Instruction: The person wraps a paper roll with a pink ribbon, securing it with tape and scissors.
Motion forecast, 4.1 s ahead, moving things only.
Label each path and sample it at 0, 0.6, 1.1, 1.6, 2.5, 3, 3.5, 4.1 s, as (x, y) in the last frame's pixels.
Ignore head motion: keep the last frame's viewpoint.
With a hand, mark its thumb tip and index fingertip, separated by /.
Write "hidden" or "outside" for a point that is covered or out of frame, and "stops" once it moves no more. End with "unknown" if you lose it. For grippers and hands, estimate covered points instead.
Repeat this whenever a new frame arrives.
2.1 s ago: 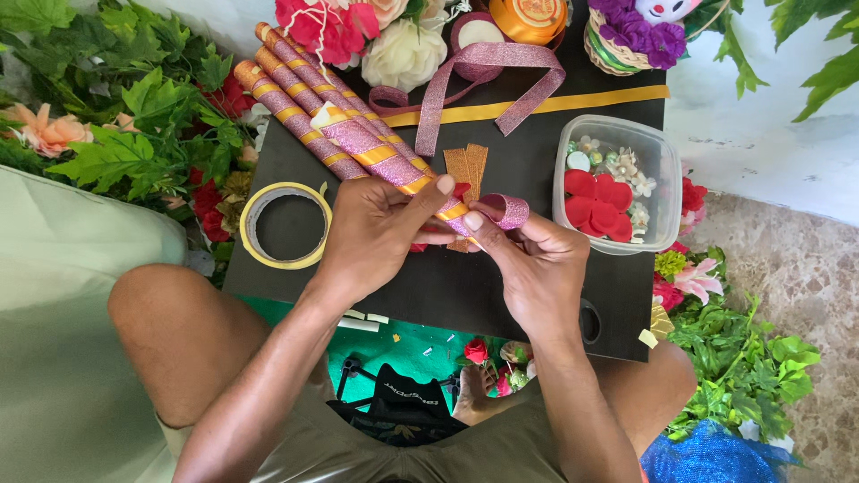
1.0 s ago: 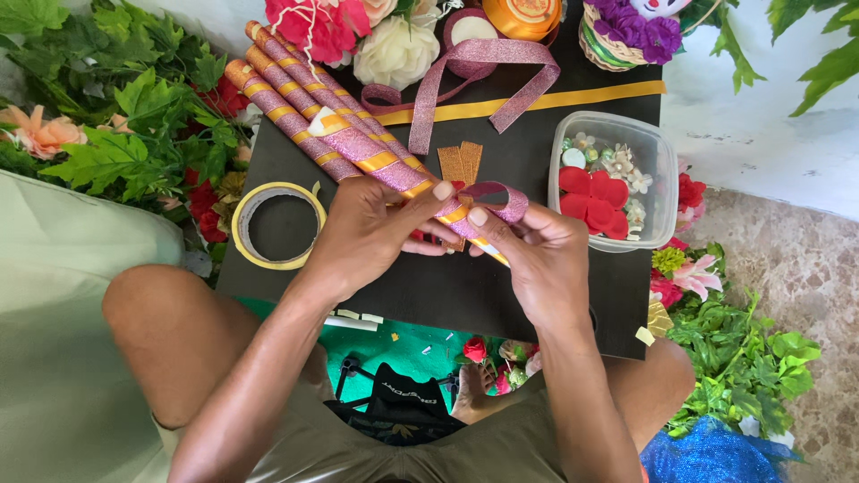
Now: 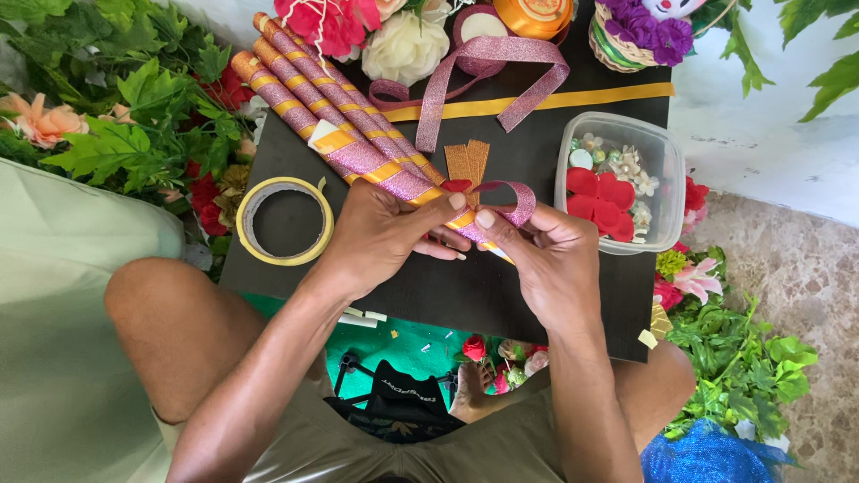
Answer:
pink glitter ribbon length: (518, 205) (522, 207) (522, 206) (532, 203) stops
left hand: (470, 204)/(468, 199) (469, 212)/(471, 199) (469, 213)/(465, 201) (473, 214)/(466, 199) (473, 208)/(465, 194) (478, 212)/(472, 197) (478, 211)/(464, 193) (478, 222)/(472, 196)
right hand: (475, 217)/(476, 208) (478, 224)/(484, 218) (480, 225)/(482, 217) (493, 220)/(495, 220) (492, 216)/(493, 217) (499, 217)/(505, 221) (501, 223)/(505, 225) (487, 220)/(495, 231)

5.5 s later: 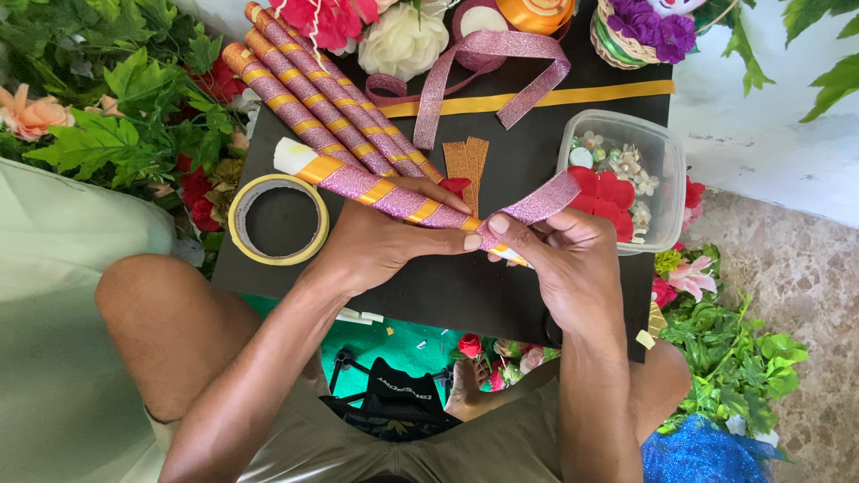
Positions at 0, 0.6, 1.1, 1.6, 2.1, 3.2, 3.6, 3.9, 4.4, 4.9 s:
pink glitter ribbon length: (540, 203) (551, 202) (541, 198) (534, 206) (544, 200) (549, 195) (541, 202) (544, 202) (549, 204) (542, 223)
left hand: (472, 249)/(466, 204) (480, 216)/(481, 209) (474, 228)/(476, 211) (471, 233)/(475, 207) (478, 219)/(479, 205) (482, 213)/(482, 203) (476, 218)/(475, 205) (477, 224)/(477, 205) (487, 217)/(490, 200) (482, 226)/(478, 214)
right hand: (494, 223)/(501, 217) (500, 215)/(507, 213) (498, 217)/(505, 218) (495, 226)/(499, 228) (493, 224)/(503, 212) (503, 221)/(511, 219) (489, 224)/(497, 219) (494, 224)/(500, 217) (499, 225)/(510, 202) (485, 240)/(497, 216)

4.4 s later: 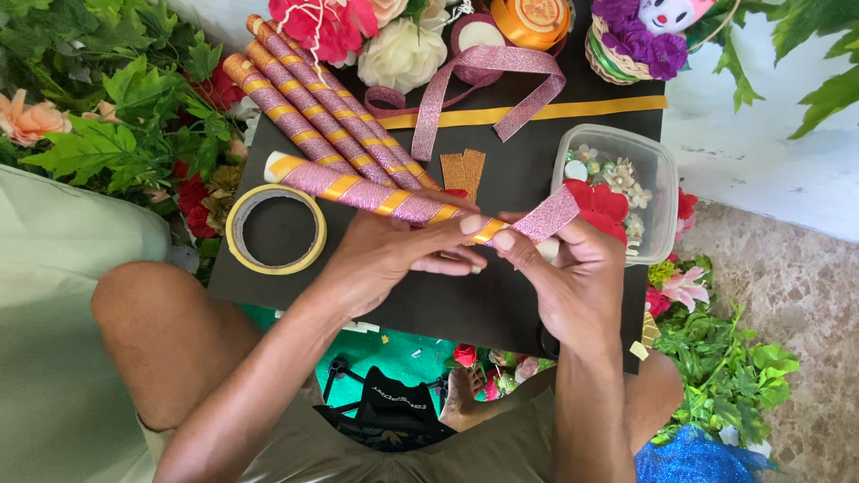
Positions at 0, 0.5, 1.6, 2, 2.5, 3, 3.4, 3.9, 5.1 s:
paper roll with pink and gold stripes: (409, 207) (398, 208) (392, 200) (392, 199) (394, 197) (394, 205) (390, 210) (385, 214) (376, 213)
pink glitter ribbon length: (545, 217) (537, 236) (532, 252) (533, 250) (535, 251) (532, 243) (530, 245) (532, 238) (527, 232)
left hand: (484, 231)/(487, 212) (479, 239)/(475, 227) (474, 240)/(462, 217) (473, 240)/(459, 219) (476, 238)/(462, 224) (474, 243)/(472, 233) (481, 261)/(478, 232) (479, 271)/(476, 230) (470, 271)/(474, 225)
right hand: (495, 237)/(506, 215) (481, 252)/(494, 229) (495, 254)/(496, 248) (494, 248)/(494, 248) (493, 247)/(496, 246) (495, 243)/(500, 236) (491, 247)/(497, 240) (494, 252)/(498, 245) (503, 242)/(511, 241)

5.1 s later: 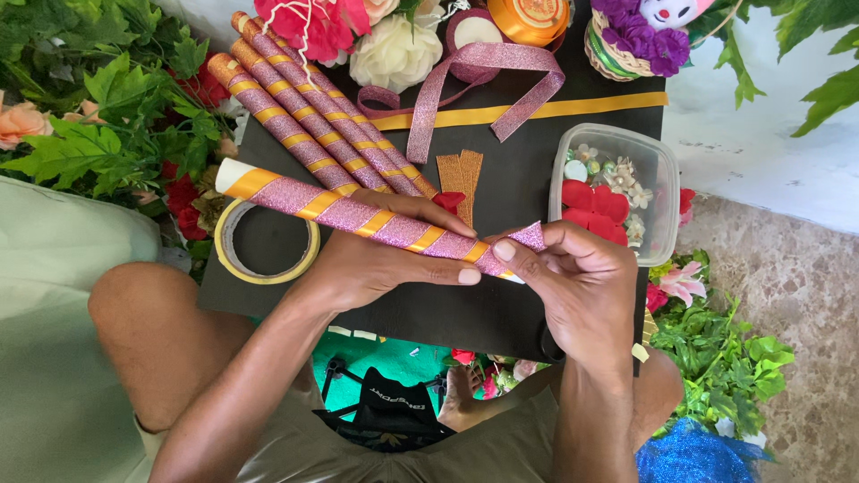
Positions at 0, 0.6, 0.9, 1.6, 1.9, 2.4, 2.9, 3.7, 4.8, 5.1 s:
paper roll with pink and gold stripes: (369, 221) (369, 216) (367, 216) (385, 202) (375, 202) (374, 206) (362, 219) (346, 246) (345, 261) (346, 258)
pink glitter ribbon length: (525, 239) (519, 237) (512, 237) (515, 241) (510, 234) (508, 236) (501, 248) (457, 264) (433, 262) (437, 261)
left hand: (467, 280)/(471, 233) (471, 244)/(473, 225) (468, 251)/(470, 227) (469, 223)/(466, 219) (465, 227)/(460, 212) (466, 240)/(467, 219) (453, 259)/(461, 223) (473, 309)/(452, 221) (444, 282)/(432, 261) (448, 282)/(439, 250)
right hand: (500, 249)/(508, 248) (501, 250)/(509, 244) (489, 247)/(499, 250) (483, 246)/(496, 250) (486, 240)/(499, 246) (493, 239)/(507, 242) (484, 256)/(489, 236) (478, 284)/(495, 252) (474, 273)/(474, 264) (472, 271)/(474, 264)

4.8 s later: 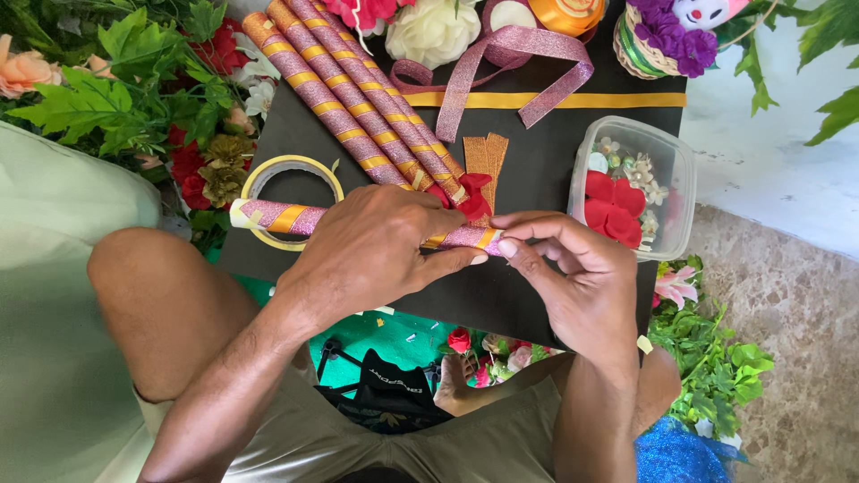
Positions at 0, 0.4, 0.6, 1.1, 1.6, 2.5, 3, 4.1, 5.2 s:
paper roll with pink and gold stripes: (376, 229) (377, 226) (382, 223) (387, 230) (360, 212) (361, 221) (370, 225) (375, 224) (458, 257)
pink glitter ribbon length: (464, 236) (468, 236) (473, 236) (471, 243) (439, 216) (447, 232) (455, 242) (469, 243) (515, 258)
small piece of masking tape: (383, 308) (383, 308) (383, 308) (383, 308) (383, 308) (388, 326) (491, 257) (506, 253) (538, 257)
left hand: (475, 257)/(461, 236) (479, 256)/(468, 226) (485, 255)/(471, 225) (494, 264)/(480, 251) (464, 237)/(448, 230) (458, 240)/(412, 250) (465, 255)/(420, 260) (473, 273)/(465, 252) (508, 270)/(505, 284)
right hand: (505, 249)/(505, 240) (503, 248)/(506, 240) (506, 249)/(516, 212) (506, 262)/(507, 234) (428, 344)/(428, 342) (393, 334)/(395, 335) (502, 265)/(509, 262) (503, 262)/(512, 237) unknown

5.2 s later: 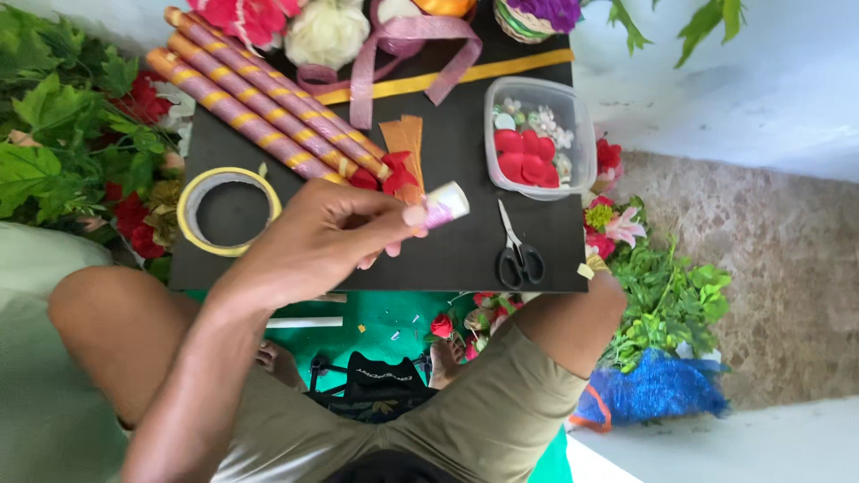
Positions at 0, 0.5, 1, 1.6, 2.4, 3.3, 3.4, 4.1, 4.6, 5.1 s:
paper roll with pink and gold stripes: (383, 221) (353, 365) (348, 390) (326, 411) (333, 398) (337, 333) (339, 335) (334, 344) (300, 341) (191, 323)
pink glitter ribbon length: (432, 212) (362, 311) (363, 332) (345, 358) (352, 345) (364, 309) (365, 311) (384, 303) (354, 299) (228, 286)
copper glitter strip: (412, 150) (412, 150) (412, 150) (415, 163) (416, 147) (418, 297) (422, 300) (423, 299) (394, 292) (278, 266)
small piece of masking tape: (447, 204) (375, 255) (374, 285) (356, 312) (358, 297) hidden hidden hidden hidden hidden
left hand: (424, 220)/(432, 239) (356, 277)/(402, 304) (358, 302)/(387, 334) (342, 331)/(371, 357) (351, 313)/(376, 348) (389, 293)/(400, 317) (390, 294)/(403, 318) (401, 301)/(402, 320) (365, 297)/(374, 318) (261, 277)/(225, 331)

